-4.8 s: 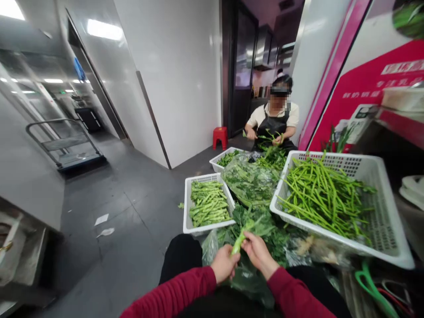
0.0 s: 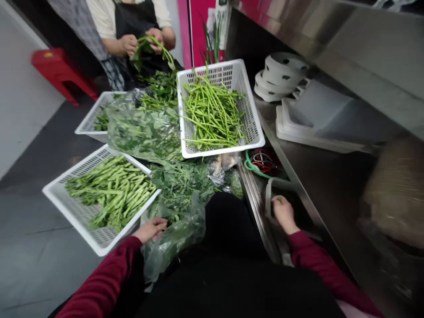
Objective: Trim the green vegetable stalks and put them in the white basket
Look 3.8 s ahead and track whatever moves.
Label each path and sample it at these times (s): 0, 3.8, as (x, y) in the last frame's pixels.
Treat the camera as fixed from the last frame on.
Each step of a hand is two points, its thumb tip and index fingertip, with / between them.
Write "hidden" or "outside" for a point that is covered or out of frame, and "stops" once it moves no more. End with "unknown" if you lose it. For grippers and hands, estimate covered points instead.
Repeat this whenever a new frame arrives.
clear plastic bag of leafy stalks: (174, 234) (190, 234)
right hand: (277, 202)/(274, 200) (208, 208)/(197, 198)

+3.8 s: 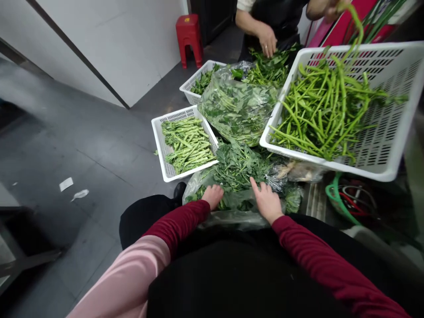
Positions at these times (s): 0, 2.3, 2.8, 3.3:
clear plastic bag of leafy stalks: (232, 205) (220, 179) (230, 184) (236, 187)
left hand: (217, 191)/(219, 187) (212, 178)/(216, 175) unknown
right hand: (262, 196)/(256, 181) (247, 159)/(247, 157) (255, 158)/(251, 141) (270, 230)/(266, 229)

